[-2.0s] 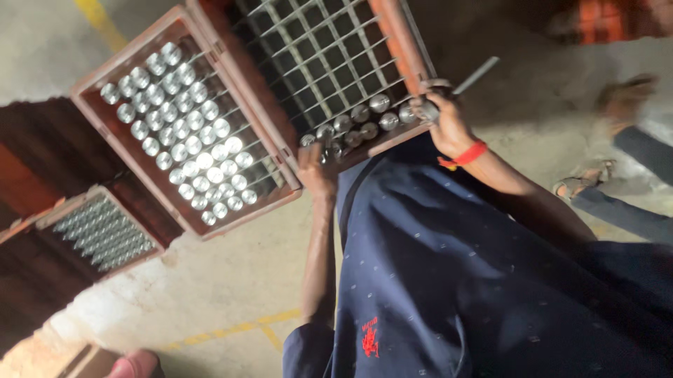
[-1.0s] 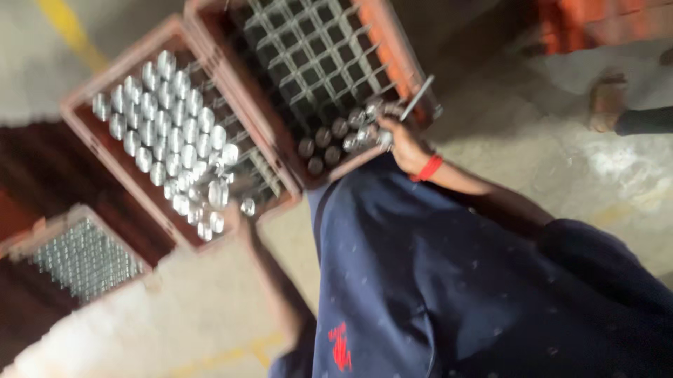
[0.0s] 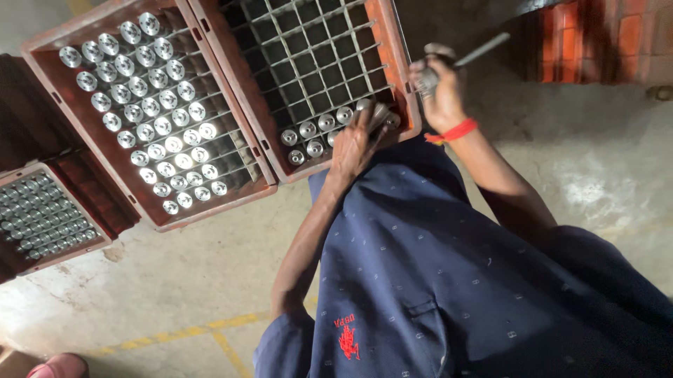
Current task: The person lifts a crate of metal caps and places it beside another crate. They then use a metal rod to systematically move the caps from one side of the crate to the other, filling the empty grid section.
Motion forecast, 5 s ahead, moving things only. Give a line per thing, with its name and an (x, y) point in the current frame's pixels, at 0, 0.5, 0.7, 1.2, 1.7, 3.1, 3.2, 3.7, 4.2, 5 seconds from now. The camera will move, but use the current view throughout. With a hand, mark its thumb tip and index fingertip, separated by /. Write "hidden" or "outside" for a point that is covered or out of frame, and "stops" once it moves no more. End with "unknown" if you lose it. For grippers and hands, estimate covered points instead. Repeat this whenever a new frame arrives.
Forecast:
metal gauge tool with rod: (442, 71) (434, 113) (398, 115) (365, 123) (353, 124) (374, 128) (371, 127) (368, 117) (372, 109) (405, 66)
shiny metal cylindrical cap: (380, 113) (386, 97) (386, 97) (386, 97) (386, 97) (386, 97) (386, 97) hidden hidden hidden
shiny metal cylindrical cap: (207, 131) (207, 131) (205, 130) (230, 148) (340, 149) (277, 117) stops
shiny metal cylindrical cap: (197, 110) (197, 110) (197, 110) (197, 110) (197, 110) (191, 109) (195, 106) (251, 132) (356, 148) (296, 112)
left hand: (384, 128)/(370, 99) (240, 151)/(222, 132) (222, 117)/(190, 108) (254, 135)/(253, 133) (357, 156)/(342, 141) (213, 104)/(180, 91) (218, 99)/(189, 87) (283, 124)/(271, 131) (374, 152)/(364, 141) (308, 135)/(302, 106)
right hand: (428, 57)/(428, 46) (419, 94)/(415, 93) (383, 103)/(381, 96) (347, 116)/(346, 110) (328, 122)/(324, 122) (355, 116)/(356, 108) (351, 118)/(351, 112) (350, 114)/(347, 107) (349, 109)/(345, 105) (386, 54)/(384, 45)

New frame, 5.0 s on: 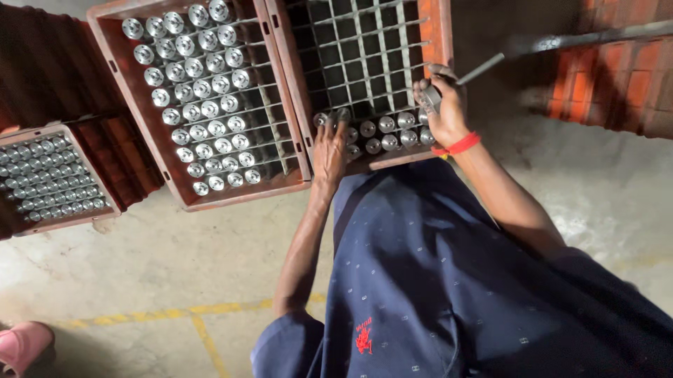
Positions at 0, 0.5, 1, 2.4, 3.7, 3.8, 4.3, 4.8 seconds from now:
metal gauge tool with rod: (447, 89) (444, 115) (420, 127) (439, 109) (437, 84) (443, 83) (443, 108) (443, 119)
shiny metal cylindrical cap: (240, 79) (238, 77) (259, 114) (364, 108) stops
shiny metal cylindrical cap: (233, 57) (233, 57) (233, 57) (232, 54) (380, 112) (384, 106) stops
shiny metal cylindrical cap: (226, 35) (226, 35) (226, 35) (226, 35) (226, 35) (226, 35) (226, 35) (220, 60)
left hand: (344, 138)/(344, 111) (260, 71)/(225, 54) (268, 114)/(261, 104) (246, 45)/(210, 29) (385, 131)/(371, 103) (377, 125)/(387, 94) (245, 36)/(213, 16) (217, 66)/(203, 47)
right hand: (431, 76)/(431, 67) (429, 103)/(429, 96) (403, 122)/(401, 115) (421, 97)/(420, 90) (421, 70)/(420, 63) (428, 67)/(429, 62) (426, 95)/(428, 90) (427, 106)/(427, 102)

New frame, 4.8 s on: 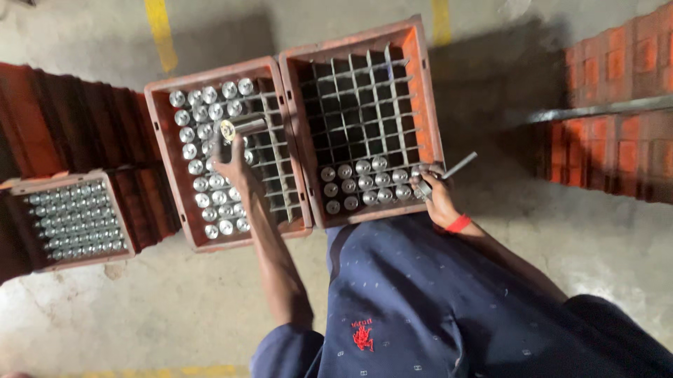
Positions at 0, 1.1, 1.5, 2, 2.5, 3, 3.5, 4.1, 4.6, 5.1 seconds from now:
metal gauge tool with rod: (436, 181) (440, 149) (444, 168) (445, 178) (405, 157) (425, 154) (460, 158) (430, 170) (414, 170) (389, 161)
shiny metal cylindrical cap: (242, 127) (396, 162) stops
shiny metal cylindrical cap: (245, 86) (245, 86) (245, 86) (245, 90) (367, 174) (396, 181) (416, 156) stops
shiny metal cylindrical cap: (260, 223) (260, 223) (260, 223) (260, 223) (260, 223) (260, 223) (260, 223) (256, 221) (304, 187) (362, 182)
left hand: (239, 131)/(230, 117) (387, 180)/(397, 152) (300, 127)/(291, 122) (259, 69)/(225, 65) (375, 174)/(365, 158) (408, 191)/(393, 173) (352, 184)/(356, 166) (263, 226)/(247, 223) (326, 186)/(313, 183) (370, 188)/(361, 177)
right hand: (421, 168)/(421, 165) (428, 136)/(428, 132) (429, 156)/(430, 151) (431, 166)/(432, 162) (387, 148)/(386, 144) (410, 142)/(411, 138) (444, 143)/(437, 141) (417, 162)/(420, 159) (394, 164)/(393, 160) (374, 152)/(373, 149)

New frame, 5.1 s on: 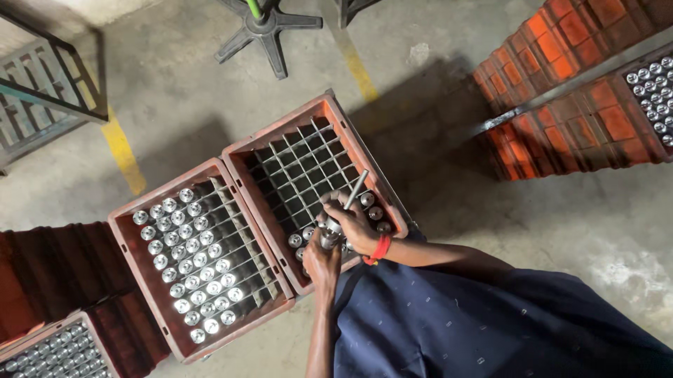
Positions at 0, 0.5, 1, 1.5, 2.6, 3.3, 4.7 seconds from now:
metal gauge tool with rod: (344, 210) (370, 197) (389, 206) (387, 214) (368, 202) (387, 209) (382, 189)
shiny metal cylindrical cap: (328, 237) (328, 244) (287, 229) stops
shiny metal cylindrical cap: (222, 302) (222, 302) (222, 302) (231, 302) (337, 240) (302, 222) (302, 222)
shiny metal cylindrical cap: (213, 288) (213, 288) (213, 288) (213, 288) (213, 288) (224, 284) (319, 220)
left hand: (338, 241)/(327, 233) (347, 243)/(324, 233) (282, 249)/(276, 232) (248, 292)/(227, 296) (352, 244)/(335, 237) (241, 276)/(215, 275) (331, 236)/(314, 213)
right hand: (327, 207)/(326, 204) (353, 189)/(350, 195) (372, 201)/(373, 197) (371, 212)/(370, 208) (351, 196)/(349, 193) (371, 205)/(371, 201) (365, 183)/(364, 179)

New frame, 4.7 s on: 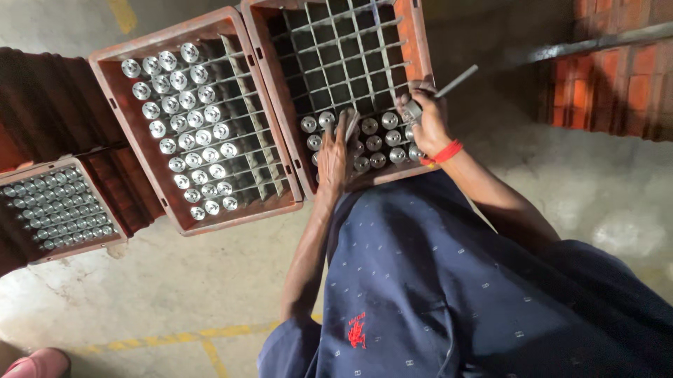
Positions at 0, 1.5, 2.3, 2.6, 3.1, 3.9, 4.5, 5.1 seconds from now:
metal gauge tool with rod: (427, 102) (392, 135) (438, 101) (437, 120) (428, 133) (399, 126) (440, 112) (430, 137)
shiny metal cylindrical cap: (228, 150) (373, 155) (365, 105) stops
shiny metal cylindrical cap: (220, 131) (220, 131) (220, 131) (220, 131) (216, 151) (381, 155) (385, 99) (385, 99)
shiny metal cylindrical cap: (211, 113) (211, 113) (211, 113) (211, 113) (211, 113) (211, 113) (211, 113) (208, 132)
left hand: (353, 142)/(341, 110) (385, 165)/(374, 149) (362, 139)/(368, 112) (281, 133)/(271, 126) (222, 146)/(201, 144) (393, 166)/(389, 152) (346, 128)/(348, 116) (223, 120)/(191, 119)
right hand: (410, 88)/(410, 83) (370, 126)/(369, 123) (423, 89)/(423, 82) (419, 109)/(418, 105) (411, 125)/(411, 119) (382, 119)/(380, 115) (427, 102)/(428, 95) (412, 129)/(412, 124)

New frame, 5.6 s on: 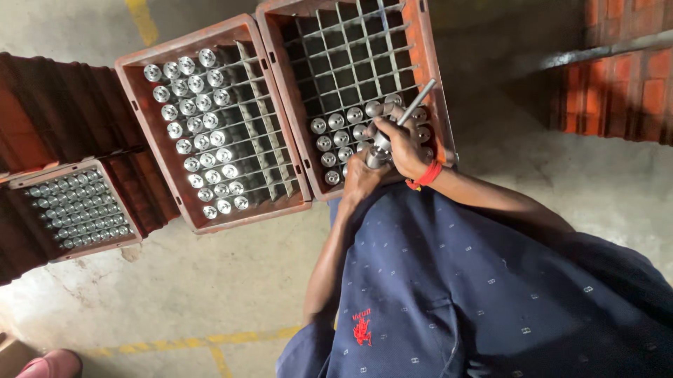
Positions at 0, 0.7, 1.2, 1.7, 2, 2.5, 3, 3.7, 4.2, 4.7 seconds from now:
metal gauge tool with rod: (395, 127) (463, 106) (453, 135) (433, 144) (406, 126) (425, 126) (436, 133) (438, 145) (398, 129) (431, 107)
shiny metal cylindrical cap: (376, 158) (414, 97) (415, 97) (415, 97) (415, 97) (415, 97) (415, 97) (415, 97) (415, 97) hidden
shiny metal cylindrical cap: (221, 97) (221, 97) (220, 96) (236, 131) (372, 156) (377, 157) (312, 107) stops
shiny metal cylindrical cap: (214, 78) (214, 78) (214, 78) (214, 78) (214, 78) (214, 78) (214, 78) (212, 108) (376, 157) (346, 131)
left hand: (388, 167)/(382, 157) (408, 123)/(419, 93) (235, 82)/(202, 75) (253, 118)/(239, 115) (376, 160)/(374, 142) (388, 170)/(373, 147) (307, 123)/(312, 110) (229, 97)/(195, 92) (378, 167)/(373, 144) (354, 143)/(338, 123)
right hand: (376, 122)/(376, 119) (450, 90)/(452, 82) (437, 122)/(437, 117) (418, 137)/(418, 131) (388, 121)/(387, 115) (413, 116)/(413, 109) (418, 122)/(417, 121) (421, 134)/(423, 129) (380, 121)/(380, 117) (416, 95)/(416, 89)

